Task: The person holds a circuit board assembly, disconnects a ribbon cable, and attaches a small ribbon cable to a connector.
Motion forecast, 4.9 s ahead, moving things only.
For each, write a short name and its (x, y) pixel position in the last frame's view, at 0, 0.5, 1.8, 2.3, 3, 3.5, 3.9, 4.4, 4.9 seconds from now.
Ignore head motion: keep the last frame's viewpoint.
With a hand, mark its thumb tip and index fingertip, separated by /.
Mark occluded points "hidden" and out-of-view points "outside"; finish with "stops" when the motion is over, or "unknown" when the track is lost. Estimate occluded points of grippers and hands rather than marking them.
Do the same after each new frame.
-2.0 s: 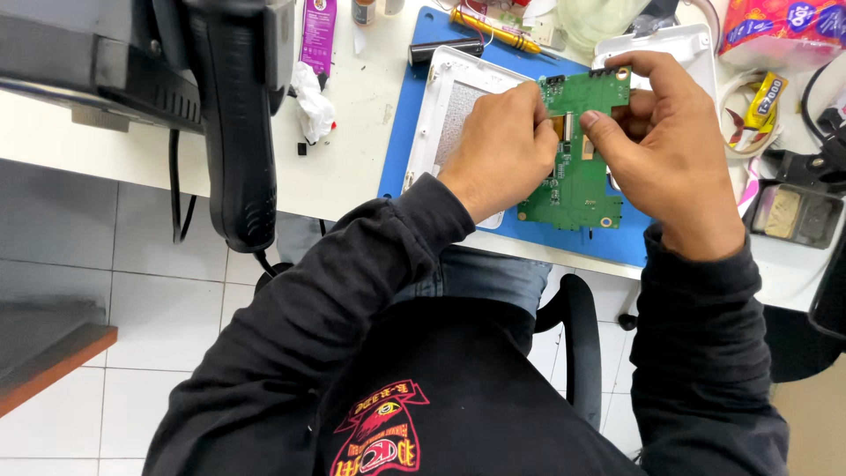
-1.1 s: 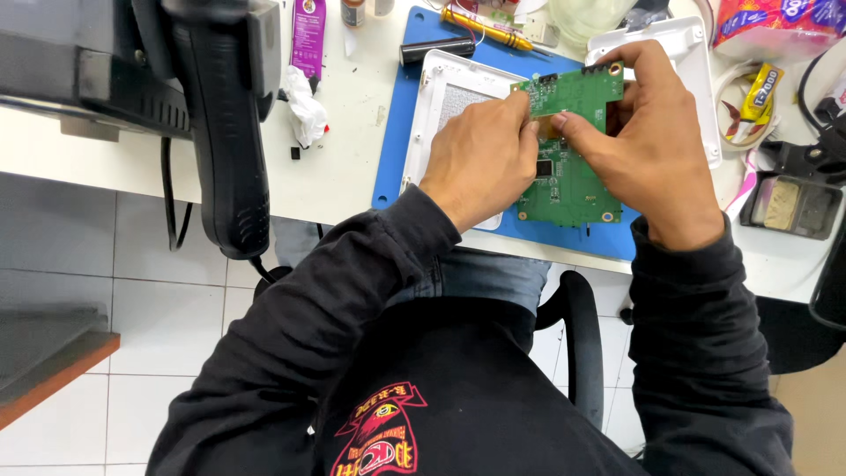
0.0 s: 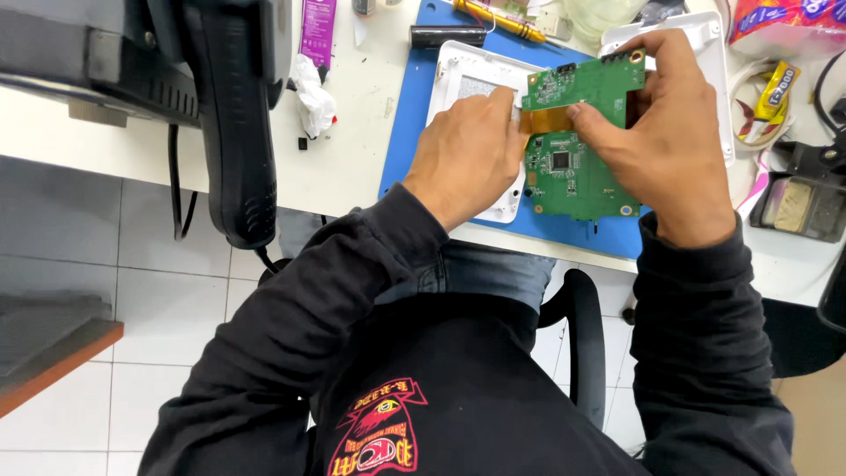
orange ribbon cable: (545, 120) (541, 125) (541, 124) (565, 122) (560, 121) stops
left hand: (514, 127)/(502, 132) (498, 135)/(491, 137) (492, 142)/(489, 151) (566, 139)/(570, 99) (561, 135)/(562, 117) stops
right hand: (580, 109)/(618, 60) (579, 112)/(614, 61) (576, 111)/(611, 48) (618, 89)/(618, 41) (615, 90)/(611, 50) stops

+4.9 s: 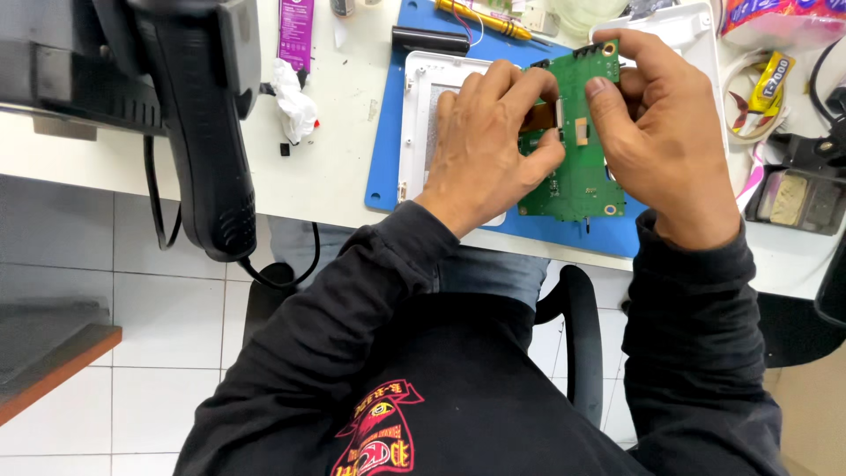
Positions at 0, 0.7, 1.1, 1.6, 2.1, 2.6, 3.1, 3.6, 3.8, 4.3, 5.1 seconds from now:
green circuit board: (574, 132) (572, 133) (570, 131) (569, 132) (566, 131) (567, 133) (567, 133) (565, 132) (561, 129) (558, 130) (541, 139)
left hand: (550, 137)/(545, 112) (545, 136)/(542, 107) (545, 139)/(541, 107) (535, 137)/(525, 102) (530, 140)/(500, 117) (532, 135)/(502, 119) (513, 107)/(505, 115) (512, 105)/(506, 116) (510, 102)/(505, 113) (502, 105)/(501, 112) (518, 114)/(539, 112)
right hand: (595, 84)/(590, 42) (591, 83)/(587, 52) (592, 81)/(587, 51) (593, 83)/(588, 52) (592, 83)/(588, 47) (592, 83)/(588, 46) (592, 81)/(587, 46) (571, 139)/(590, 24) (567, 133)/(580, 24) (564, 121)/(580, 11) (551, 145)/(542, 89)

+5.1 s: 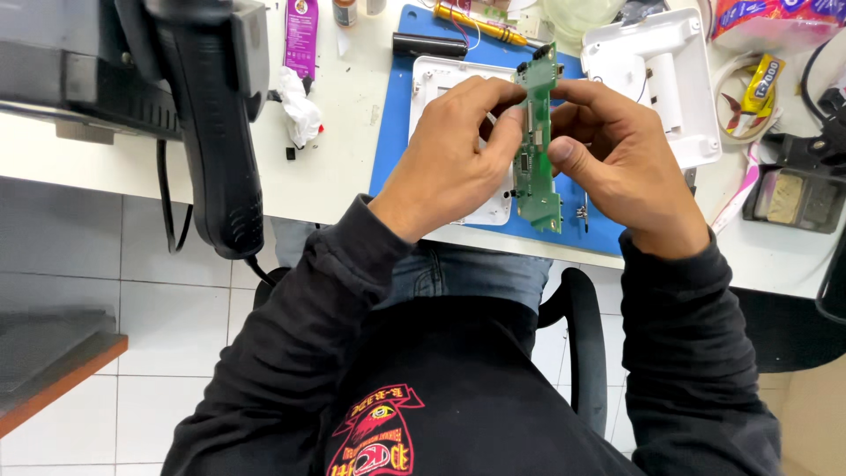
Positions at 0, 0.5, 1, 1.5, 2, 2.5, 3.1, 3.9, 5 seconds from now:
green circuit board: (538, 139) (507, 140) (497, 134) (540, 127) (554, 120) (561, 119) (563, 118) (570, 119) (565, 109)
white front casing with display: (463, 140) (463, 140) (463, 140) (478, 150) (485, 132) stops
orange ribbon cable: hidden hidden hidden hidden (527, 105) (533, 106) (535, 104) (540, 107) (551, 97)
left hand: (516, 115)/(536, 113) (502, 104)/(474, 131) (482, 102)/(494, 112) (517, 62)/(514, 116) (515, 108)/(529, 108) (527, 94)/(538, 97) (527, 103)/(533, 106) (512, 88)/(522, 102) (533, 93)/(532, 104)
right hand: (548, 144)/(539, 92) (564, 206)/(523, 125) (522, 212)/(516, 136) (544, 163)/(538, 131) (549, 156)/(549, 165) (549, 158)/(556, 186) (550, 156)/(556, 183) (582, 167)/(606, 117) (585, 155)/(595, 89)

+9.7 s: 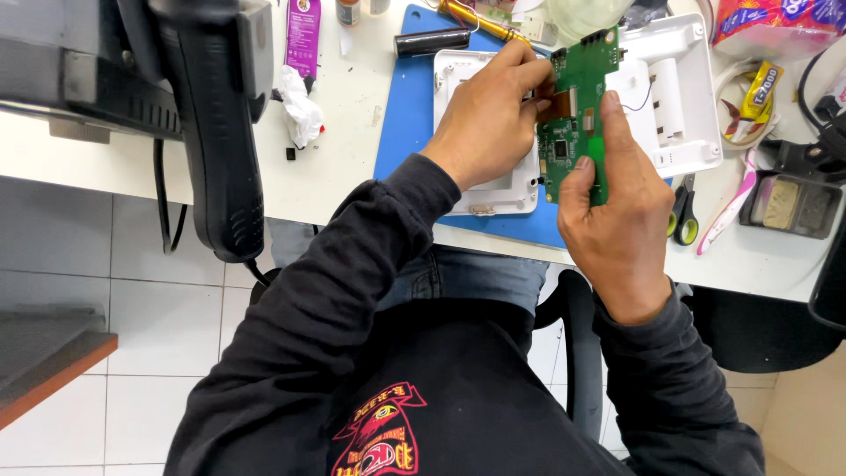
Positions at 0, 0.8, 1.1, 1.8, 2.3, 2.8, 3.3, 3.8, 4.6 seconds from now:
green circuit board: (576, 118) (578, 116) (577, 117) (579, 113) (580, 111) (579, 116) (569, 117) (519, 133) (516, 130)
white front casing with display: (485, 132) (485, 132) (485, 132) (485, 132) (485, 132) (485, 132) (485, 132) (485, 132) (496, 146)
left hand: (535, 100)/(542, 103) (530, 102)/(542, 103) (533, 104)/(543, 103) (546, 106)/(545, 89) (543, 131)/(542, 99) (537, 130)/(533, 106) (558, 58)/(545, 95) (495, 94)/(500, 65) (539, 112)/(480, 26)
right hand: (593, 162)/(613, 100) (593, 163)/(615, 100) (592, 162)/(614, 100) (594, 160)/(615, 97) (591, 157)/(618, 94) (575, 182)/(637, 102) (580, 173)/(593, 142) (535, 225)/(578, 142) (545, 172)/(574, 114)

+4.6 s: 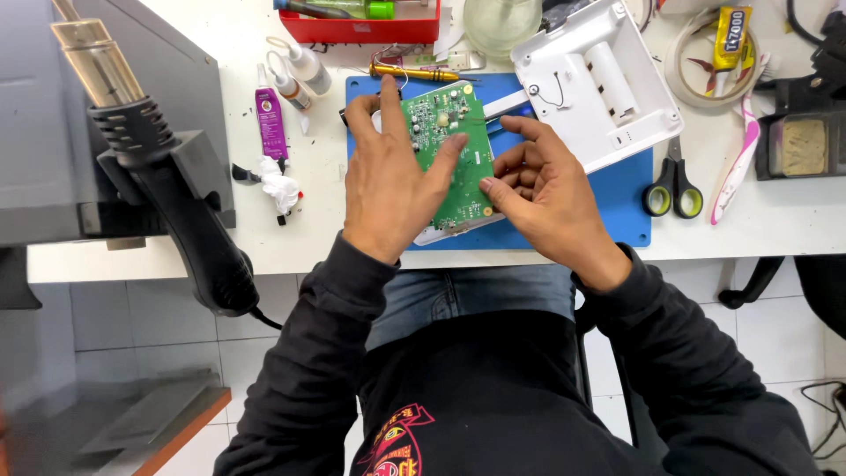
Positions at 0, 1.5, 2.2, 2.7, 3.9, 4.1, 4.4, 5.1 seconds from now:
green circuit board: (447, 156) (436, 160) (430, 156) (434, 166) stops
white front casing with display: (443, 172) (443, 193) (431, 196) (438, 205) (436, 207) (441, 209) stops
left hand: (458, 136)/(391, 81) (465, 190)/(415, 102) (431, 179)/(435, 132) (439, 189)/(446, 141) (436, 179)/(445, 137) (439, 181)/(444, 133) (447, 192)/(448, 141) (447, 191)/(447, 133)
right hand: (485, 185)/(498, 127) (472, 197)/(482, 115) (436, 193)/(455, 96) (457, 181)/(480, 125) (473, 174)/(475, 143) (469, 174)/(478, 143) (482, 158)/(492, 152) (446, 169)/(476, 178)

